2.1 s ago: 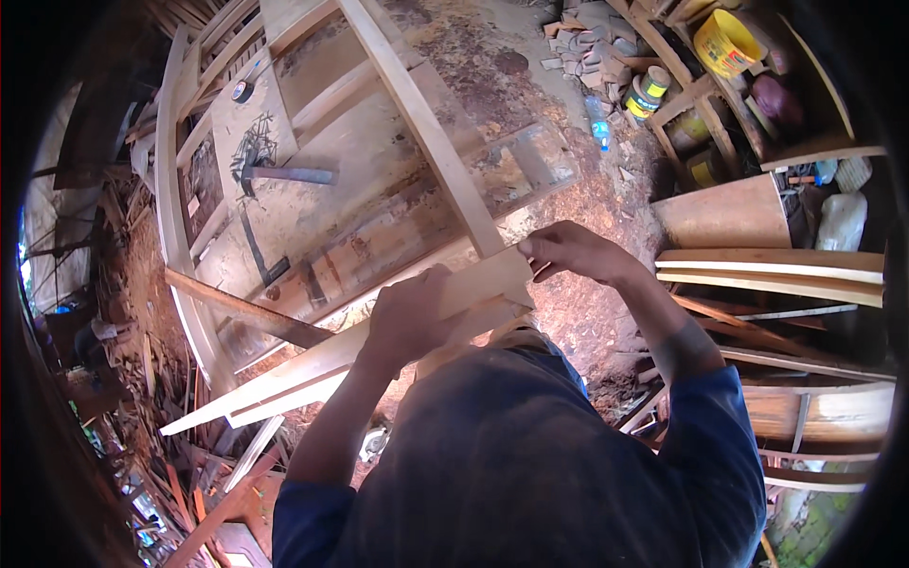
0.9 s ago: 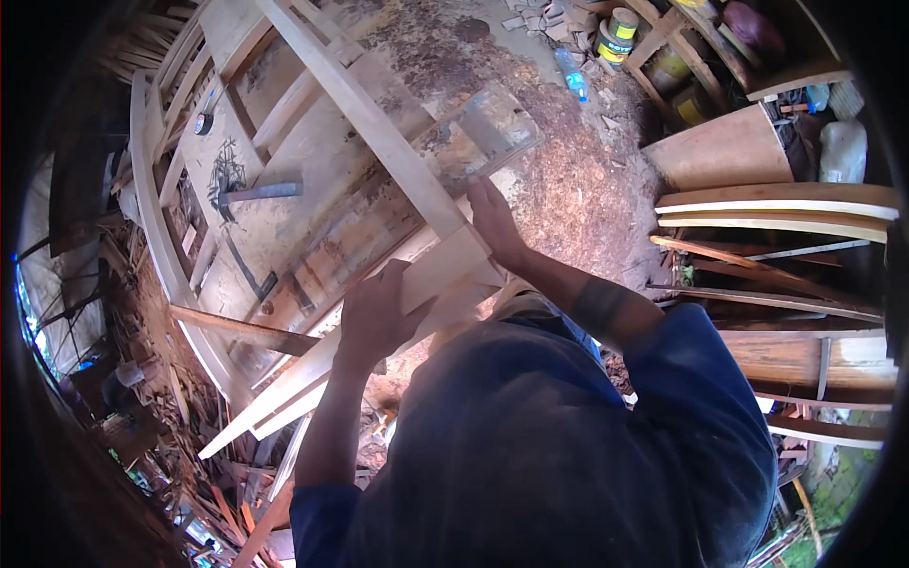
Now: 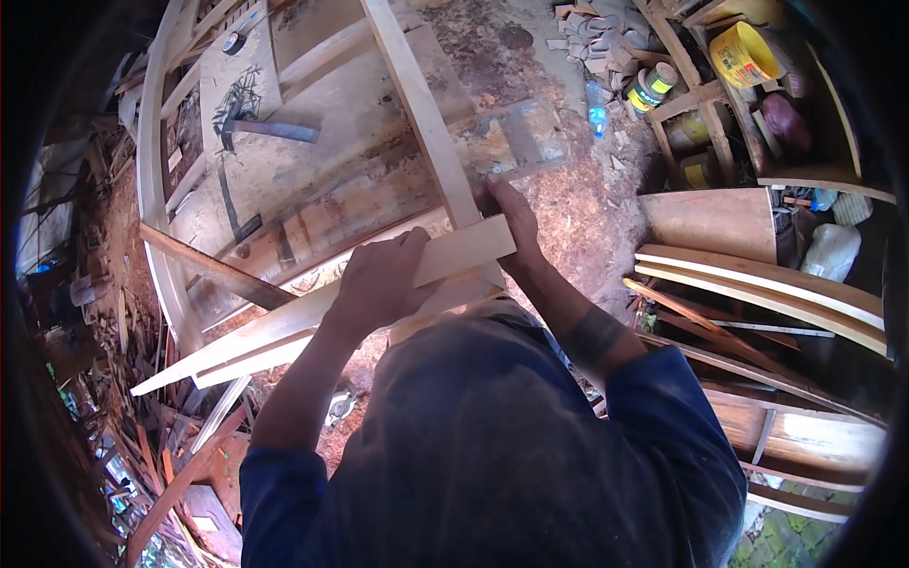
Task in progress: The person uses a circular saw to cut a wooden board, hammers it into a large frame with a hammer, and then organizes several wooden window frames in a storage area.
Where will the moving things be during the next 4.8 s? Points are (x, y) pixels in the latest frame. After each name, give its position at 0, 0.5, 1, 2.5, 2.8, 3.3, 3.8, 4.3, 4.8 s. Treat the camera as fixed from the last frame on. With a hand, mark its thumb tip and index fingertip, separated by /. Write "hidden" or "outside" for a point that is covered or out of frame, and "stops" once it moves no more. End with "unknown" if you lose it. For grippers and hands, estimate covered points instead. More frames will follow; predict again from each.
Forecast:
bundle of long pale wooden boards: (315, 310) (317, 311) (259, 338) (170, 366) (180, 380) (198, 373) (211, 351) (211, 342) (209, 351)
blue and white pen: (254, 13) (254, 13) hidden (241, 35) (219, 65) (177, 144) (173, 375) (173, 378) (159, 347)
left hand: (439, 281)/(419, 246) (432, 284)/(417, 249) (445, 285)/(427, 251) (235, 371)/(233, 357) (252, 384)/(250, 376) (225, 353)/(227, 352) (233, 344)/(238, 340) (224, 351)/(230, 348) (223, 346)/(230, 348)
right hand: (494, 182)/(474, 193) (479, 183)/(470, 194) (446, 203)/(456, 189) (233, 38)/(236, 29) (228, 36)/(228, 31) (148, 133)/(155, 138) (175, 379)/(174, 374) (174, 380)/(174, 376) (152, 345)/(156, 344)

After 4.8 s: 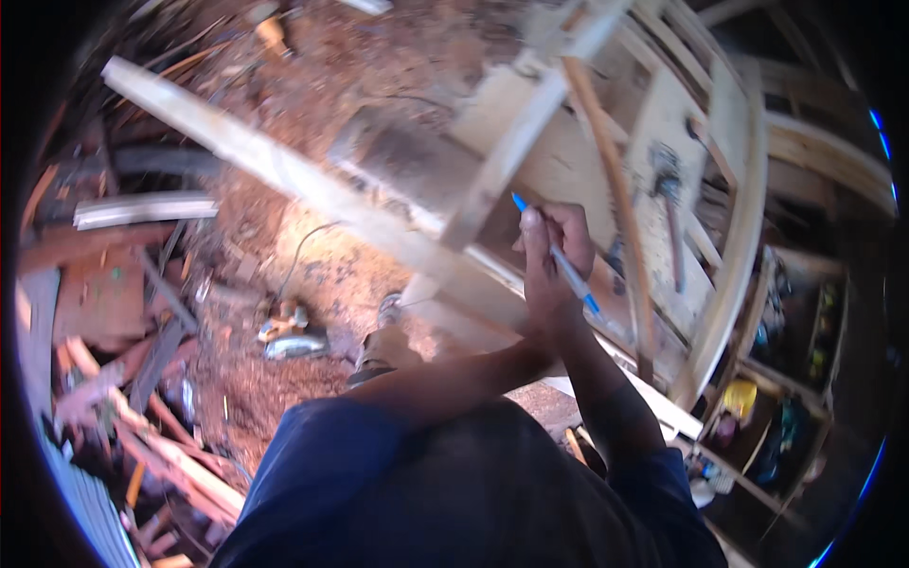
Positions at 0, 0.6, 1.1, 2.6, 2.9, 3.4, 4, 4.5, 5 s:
bundle of long pale wooden boards: (405, 244) (460, 294) (446, 280) (446, 378) (457, 341) (499, 382) (481, 366) (459, 345) (492, 288)
blue and white pen: (557, 256) (669, 275) hidden hidden hidden hidden hidden hidden hidden
orange and silver circular saw: (291, 334) (291, 334) (291, 334) (291, 334) (291, 334) (291, 334) (298, 344) (276, 313) (210, 329)
left hand: (593, 355)/(574, 351) (572, 352)/(555, 341) (356, 225)/(368, 179) (491, 286)/(531, 261) (473, 263)/(530, 255) (521, 218)/(570, 219) (491, 263)/(562, 246) (482, 256)/(531, 264) (479, 258)/(525, 266)
right hand: (530, 217)/(532, 226) (640, 282)/(640, 282) (592, 334)/(592, 343) (390, 525)/(371, 520) (272, 452)/(277, 454) (272, 278)/(267, 280) (289, 321)/(288, 322) (272, 312)/(272, 307) (203, 253)/(225, 286)

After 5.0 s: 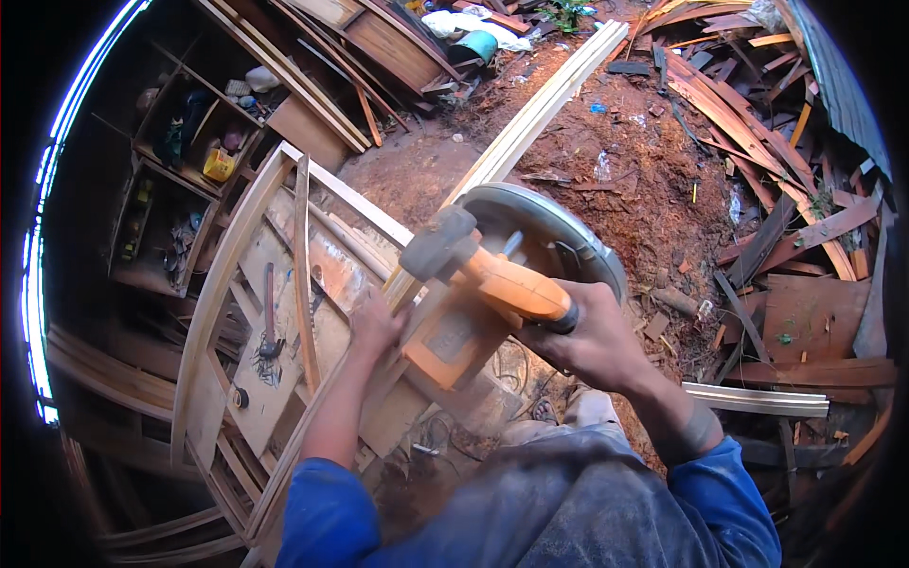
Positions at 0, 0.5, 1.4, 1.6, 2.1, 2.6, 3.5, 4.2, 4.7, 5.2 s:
bundle of long pale wooden boards: (402, 284) (445, 222) (449, 219) (452, 219) (391, 293) (378, 304) (355, 324) hidden hidden (395, 343)
orange and silver circular saw: (500, 281) (485, 269) (479, 258) (469, 251) (443, 241) (444, 215) (619, 285) (616, 265) stops
pale wooden offcut: hidden hidden hidden hidden hidden (557, 214) (557, 214) (557, 214) (551, 222) (571, 261)
left hand: (408, 307)/(377, 297) (387, 342)/(386, 334) (397, 338)/(390, 321) (396, 338)/(389, 320) (398, 337)/(390, 316) (400, 326)/(390, 302) (366, 351)/(337, 330) (372, 330)/(358, 338) (367, 322)/(353, 324) (392, 344)/(367, 335)
right hand: (526, 332)/(523, 308) (466, 360)/(473, 328) (469, 350)/(473, 315) (460, 344)/(464, 309) (431, 323)/(438, 294) (440, 265)/(449, 246) (609, 292)/(616, 293) (636, 281)/(630, 276) (551, 247)/(544, 238) (583, 282)/(572, 275)

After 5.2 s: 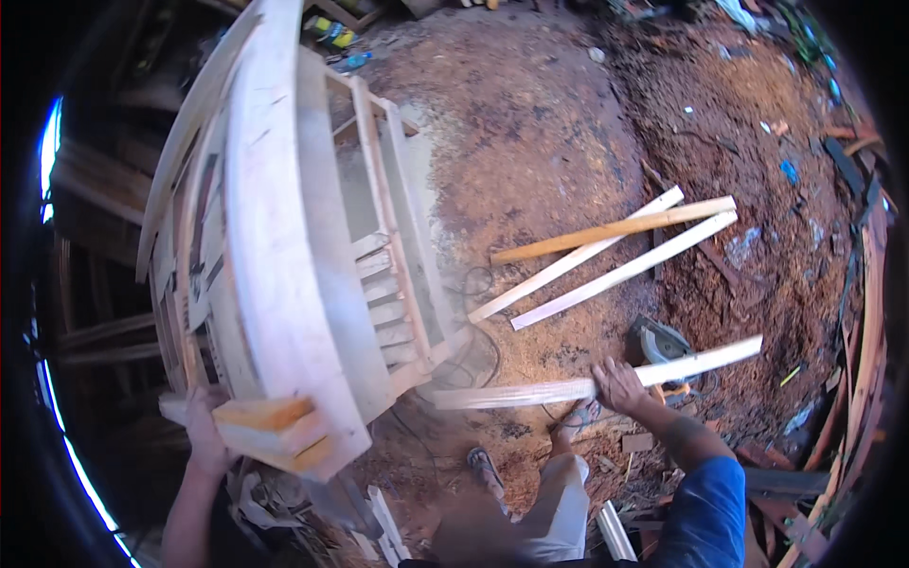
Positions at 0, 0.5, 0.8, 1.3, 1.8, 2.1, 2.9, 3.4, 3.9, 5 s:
bundle of long pale wooden boards: (256, 426) (198, 409) (213, 389) (212, 387) (205, 402) (202, 411) (191, 406) (204, 465) (143, 482) (90, 487)
pale wooden offcut: (604, 383) (343, 504) (112, 401) (157, 398) hidden hidden hidden hidden hidden hidden
left hand: (251, 425)/(223, 403) (285, 422)/(253, 358) (295, 413)/(253, 359) (271, 431)/(238, 374) (283, 426)/(232, 369) (271, 415)/(215, 367) (283, 427)/(233, 374) (217, 461)/(225, 430) (100, 493)/(98, 442) unknown
right hand: (601, 391)/(598, 371) outside (134, 431)/(119, 393) (206, 368)/(209, 357) (230, 260)/(310, 216) (325, 294)/(327, 280) (309, 438)/(273, 387) outside outside (311, 496)/(284, 466)

